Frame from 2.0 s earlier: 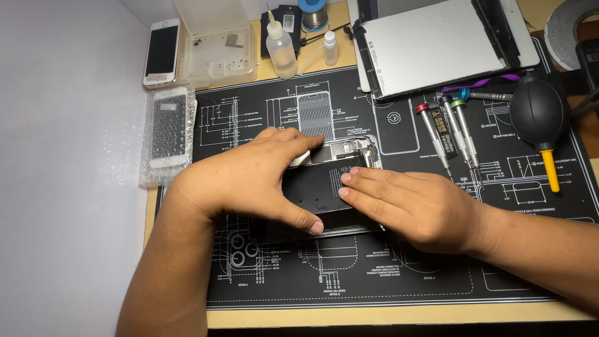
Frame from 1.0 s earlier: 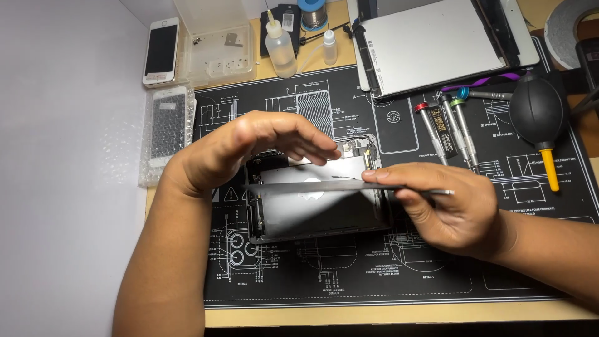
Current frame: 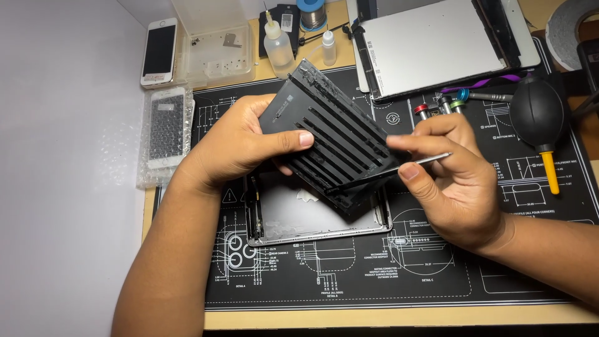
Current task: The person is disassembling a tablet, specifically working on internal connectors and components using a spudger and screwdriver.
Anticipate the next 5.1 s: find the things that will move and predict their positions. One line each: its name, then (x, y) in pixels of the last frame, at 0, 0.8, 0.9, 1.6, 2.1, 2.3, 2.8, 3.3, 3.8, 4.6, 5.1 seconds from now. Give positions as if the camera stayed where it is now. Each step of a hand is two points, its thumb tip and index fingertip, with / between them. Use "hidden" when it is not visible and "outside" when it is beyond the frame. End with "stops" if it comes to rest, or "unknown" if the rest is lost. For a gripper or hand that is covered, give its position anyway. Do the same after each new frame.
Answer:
black tablet battery: (328, 139) (318, 126) (316, 121) (286, 109) (272, 97) (271, 96) (269, 98) (268, 112) (269, 119) (271, 119) (272, 105)
black spudger with metal tip: (388, 173) (417, 175) (419, 174) (429, 176) (430, 175) (431, 174) (457, 164) (443, 168) (436, 170) (429, 159) (433, 161)
left hand: (312, 138)/(313, 128) (288, 92)/(300, 102) (279, 82)/(298, 95) (248, 66)/(263, 90) (246, 66)/(251, 82) (248, 71)/(251, 83) (244, 71)/(245, 92) (243, 88)/(223, 121) (237, 96)/(218, 124) (227, 103)/(212, 118) (289, 145)/(279, 145)
right hand: (403, 167)/(396, 142) (435, 178)/(426, 170) (441, 175)/(428, 169) (448, 174)/(432, 171) (447, 174)/(436, 170) (449, 173)/(438, 169) (492, 160)/(473, 158) (469, 164)/(455, 161) (453, 170)/(445, 162) (441, 151)/(432, 149) (453, 149)/(438, 151)

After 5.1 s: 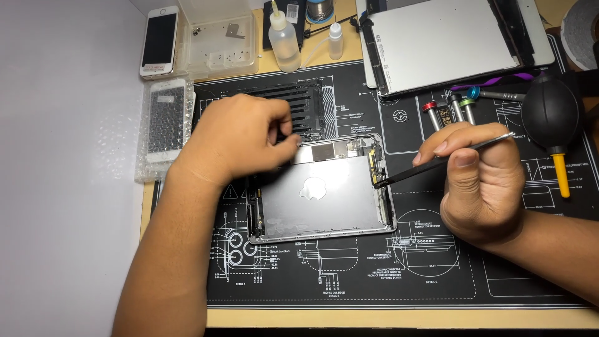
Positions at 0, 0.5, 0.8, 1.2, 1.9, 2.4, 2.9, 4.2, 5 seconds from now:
open tablet housing with logic board: (319, 188) (320, 188) (320, 188) (321, 190) (326, 199) (326, 202) (325, 203) (318, 239) (307, 247)
black spudger with metal tip: (442, 161) (440, 159) (437, 159) (439, 163) (442, 157) (467, 156) (441, 157) (444, 169) (442, 181)
left hand: (292, 141)/(281, 141) (312, 164)/(298, 146) (315, 163)/(302, 144) (316, 166)/(302, 145) (321, 175)/(311, 155) (332, 181)/(318, 163) (327, 182)/(305, 164) (322, 193)/(352, 175) (323, 194)/(363, 180)
right hand: (464, 148)/(447, 151) (462, 145)/(442, 148) (457, 146)/(437, 149) (459, 144)/(437, 155) (448, 144)/(429, 153) (474, 156)/(460, 153) (442, 159)/(428, 157) (416, 174)/(403, 168) (413, 182)/(401, 185)

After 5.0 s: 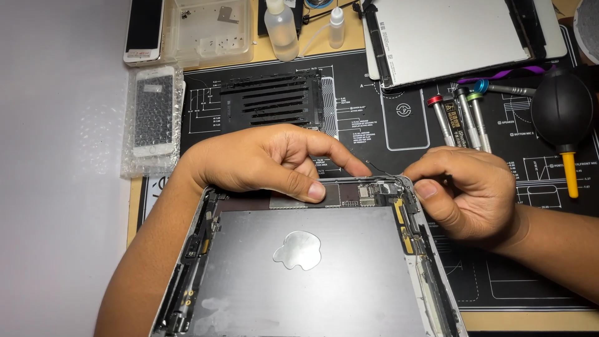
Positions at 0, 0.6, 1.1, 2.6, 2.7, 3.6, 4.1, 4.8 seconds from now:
open tablet housing with logic board: (307, 253) (310, 246) (310, 218) (315, 225) stops
black spudger with metal tip: (449, 181) (442, 172) (442, 164) (371, 182) (371, 182) (371, 179) (381, 188) (383, 186)
left hand: (324, 194)/(366, 179) (321, 192)/(360, 175) (309, 168)/(331, 154) (311, 183)/(325, 167) (311, 183)/(326, 165) (312, 183)/(326, 168) stops
right hand: (419, 182)/(405, 184) (410, 172)/(404, 176) (426, 163)/(415, 155) (371, 189)/(367, 172) (371, 189)/(368, 172) (373, 189)/(370, 171) (370, 194)/(364, 170) (370, 190)/(363, 168)

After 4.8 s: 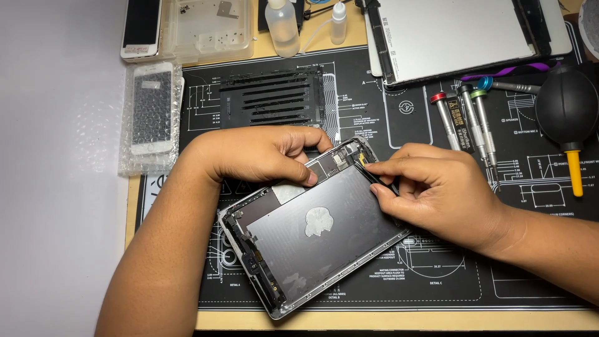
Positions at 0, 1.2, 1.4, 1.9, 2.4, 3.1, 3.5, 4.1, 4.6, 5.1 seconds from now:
open tablet housing with logic board: (320, 223) (320, 223) (320, 223) (321, 224) (320, 224) (323, 223) (323, 223) (329, 222) (328, 223) (333, 222)
black spudger with metal tip: (386, 185) (385, 187) (385, 187) (384, 187) (384, 187) (392, 172) (397, 153) (419, 143) stops
left hand: (316, 181)/(327, 172) (317, 182)/(326, 170) (317, 182)/(327, 170) (317, 183)/(326, 170) (317, 183)/(327, 170) (317, 182)/(328, 170) (317, 182)/(327, 172) (313, 185)/(326, 172) (311, 186)/(324, 174) (309, 193)/(330, 169)
right hand: (373, 189)/(366, 167) (373, 192)/(364, 171) (374, 193)/(365, 172) (372, 194)/(364, 171) (372, 193)/(364, 172) (385, 177)/(383, 154) (396, 163)/(399, 141) (422, 155)/(427, 135) (433, 147)/(428, 132) (429, 151)/(425, 130)

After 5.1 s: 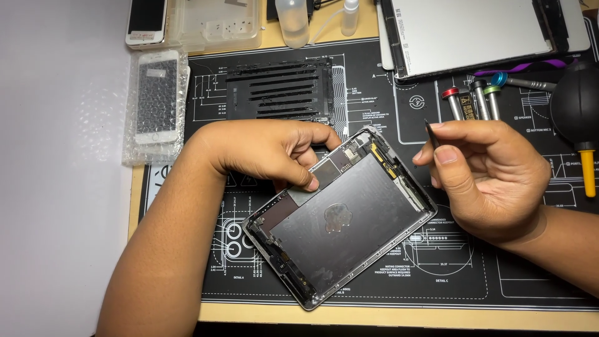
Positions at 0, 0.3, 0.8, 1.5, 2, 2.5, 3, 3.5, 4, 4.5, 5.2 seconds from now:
open tablet housing with logic board: (339, 217) (343, 215) (360, 212) (370, 193) (372, 196) (370, 198) (371, 197) (369, 198) (367, 196) (366, 198) (359, 201)
black spudger with metal tip: (433, 139) (442, 142) (510, 145) (520, 133) (522, 129) (526, 137) (523, 137) (523, 139) (514, 135) (513, 137) (497, 135)
left hand: (316, 188)/(337, 164) (333, 194)/(346, 155) (352, 184)/(392, 141) (358, 165)/(354, 147) (359, 154)/(340, 156) (361, 160)/(337, 156) (363, 159)/(338, 153) (353, 144)/(354, 147) (298, 128)/(320, 132) (283, 143)/(310, 139) (289, 155)/(318, 154)
right hand: (440, 148)/(437, 126) (445, 152)/(445, 131) (453, 146)/(482, 174) (456, 136)/(495, 170) (455, 139)/(496, 164) (455, 144)/(499, 173) (451, 140)/(498, 169) (450, 143)/(496, 172) (448, 137)/(490, 168) (445, 140)/(491, 171) (443, 142)/(483, 172)

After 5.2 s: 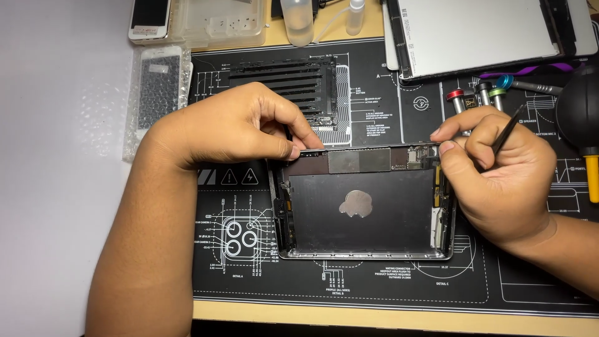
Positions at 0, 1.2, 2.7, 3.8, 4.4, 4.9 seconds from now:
open tablet housing with logic board: (360, 200) (355, 211) (401, 170) stops
black spudger with metal tip: (502, 137) (490, 154) (357, 203) stops
left hand: (291, 153)/(320, 152) (338, 167)/(317, 179) (351, 166)/(373, 140) (349, 165)/(361, 143) (348, 167)/(364, 138) (350, 166)/(361, 143)
right hand: (446, 143)/(486, 174) (431, 152)/(474, 190) (398, 209)/(374, 195) (383, 209)/(367, 196) (387, 209)/(368, 196) (381, 212)/(369, 197)

